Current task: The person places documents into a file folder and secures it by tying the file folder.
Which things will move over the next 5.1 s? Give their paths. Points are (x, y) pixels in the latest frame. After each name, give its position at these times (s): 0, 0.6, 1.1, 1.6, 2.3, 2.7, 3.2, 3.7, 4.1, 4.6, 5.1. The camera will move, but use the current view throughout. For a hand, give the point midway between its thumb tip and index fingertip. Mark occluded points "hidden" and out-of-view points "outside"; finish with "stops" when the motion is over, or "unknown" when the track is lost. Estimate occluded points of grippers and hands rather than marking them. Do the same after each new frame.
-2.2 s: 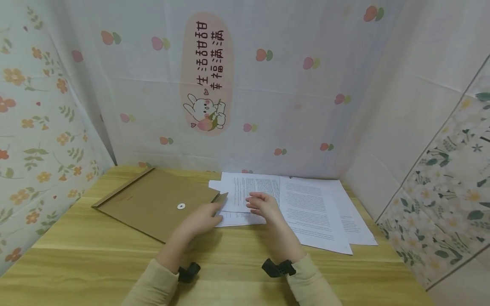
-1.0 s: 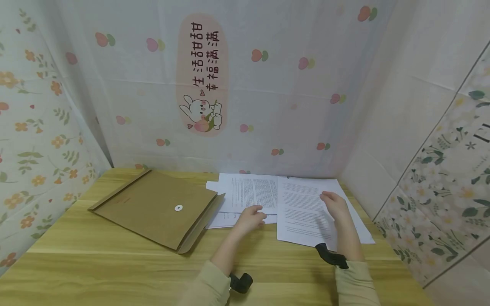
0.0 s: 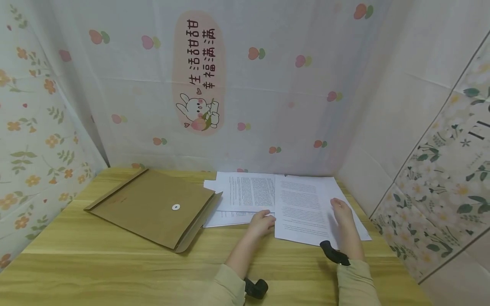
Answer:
white printed document: (303, 209) (299, 211) (296, 210) (294, 193) (273, 179) (272, 188) (255, 202) (249, 199) (243, 203) (244, 202) (249, 201)
left hand: (275, 216) (276, 221) (271, 218) (267, 201) (259, 194) (246, 195) (222, 202) (207, 200) (195, 196) (191, 195) (189, 215)
right hand: (338, 200) (336, 203) (322, 210) (322, 191) (305, 184) (320, 182) (308, 197) (296, 198) (294, 204) stops

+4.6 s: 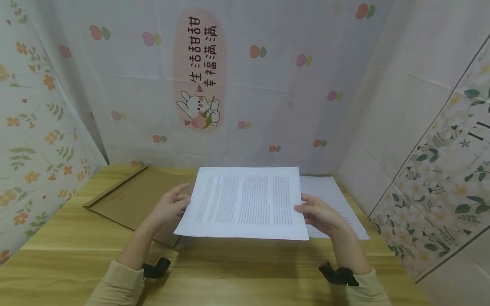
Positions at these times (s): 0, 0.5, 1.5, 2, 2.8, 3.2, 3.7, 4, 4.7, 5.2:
white printed document: (245, 201) (249, 200) (251, 203) (247, 207) (246, 202) (241, 205) (230, 214) (226, 216) (214, 210) (206, 209)
left hand: (191, 193) (189, 213) (190, 211) (192, 214) (191, 220) (192, 218) stops
right hand: (293, 205) (294, 204) (294, 206) (291, 209) (290, 208) (281, 209) (266, 217) (260, 220) (245, 212) (232, 210)

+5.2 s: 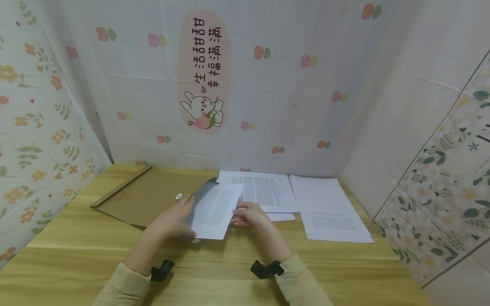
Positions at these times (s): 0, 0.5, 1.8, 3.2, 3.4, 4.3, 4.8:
white printed document: (209, 209) (205, 209) (200, 207) (196, 226) stops
left hand: (196, 216) (196, 217) (197, 215) (200, 220) (207, 218) (237, 204) (236, 205)
right hand: (235, 211) (226, 210) (212, 208) (221, 207) (230, 205) (281, 191) (299, 194)

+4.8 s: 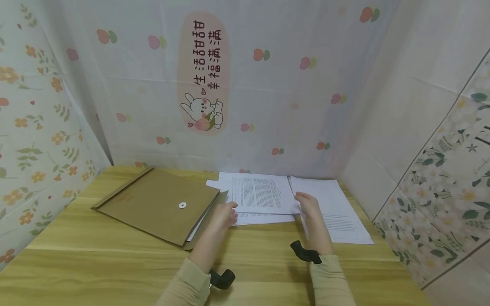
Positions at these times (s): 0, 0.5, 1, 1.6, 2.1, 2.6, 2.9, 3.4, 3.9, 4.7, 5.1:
white printed document: (257, 192) (257, 192) (258, 190) (260, 190) (267, 193) (270, 200) (268, 186) (264, 174) (256, 170) (265, 174) (249, 201)
left hand: (236, 206) (232, 206) (236, 206) (237, 206) (234, 193) (233, 183) (236, 182) (230, 176) (222, 177) (224, 178) (227, 183)
right hand: (299, 195) (302, 200) (301, 204) (299, 200) (313, 192) (321, 191) (322, 188) (322, 175) (298, 178) (291, 192) (285, 201)

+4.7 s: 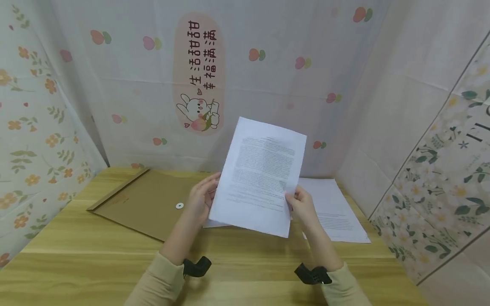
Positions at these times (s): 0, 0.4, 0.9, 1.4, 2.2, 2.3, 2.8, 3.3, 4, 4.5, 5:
white printed document: (261, 173) (246, 201) (228, 195) (225, 197) (240, 217) (239, 220) (243, 232) (250, 226) (247, 220) (238, 227) (232, 224)
left hand: (221, 178) (224, 183) (199, 176) (193, 183) (197, 197) (197, 199) (194, 210) (198, 224) (194, 220) (191, 212) (191, 214)
right hand: (287, 191) (281, 200) (278, 214) (272, 219) (291, 222) (291, 224) (291, 226) (298, 223) (296, 222) (284, 233) (277, 229)

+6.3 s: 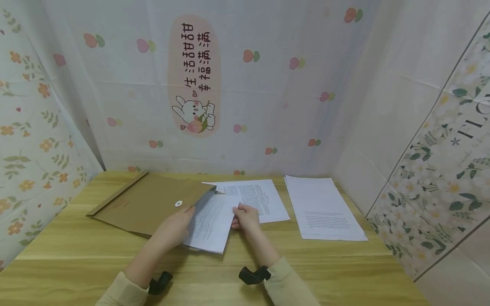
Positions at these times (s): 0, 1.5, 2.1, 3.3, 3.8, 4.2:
white printed document: (205, 221) (198, 213) (197, 214) hidden hidden hidden
left hand: (191, 217) (192, 218) (192, 220) (228, 229) (228, 228) (230, 222)
right hand: (236, 209) (205, 217) (201, 218) (253, 209) (273, 207) (279, 206)

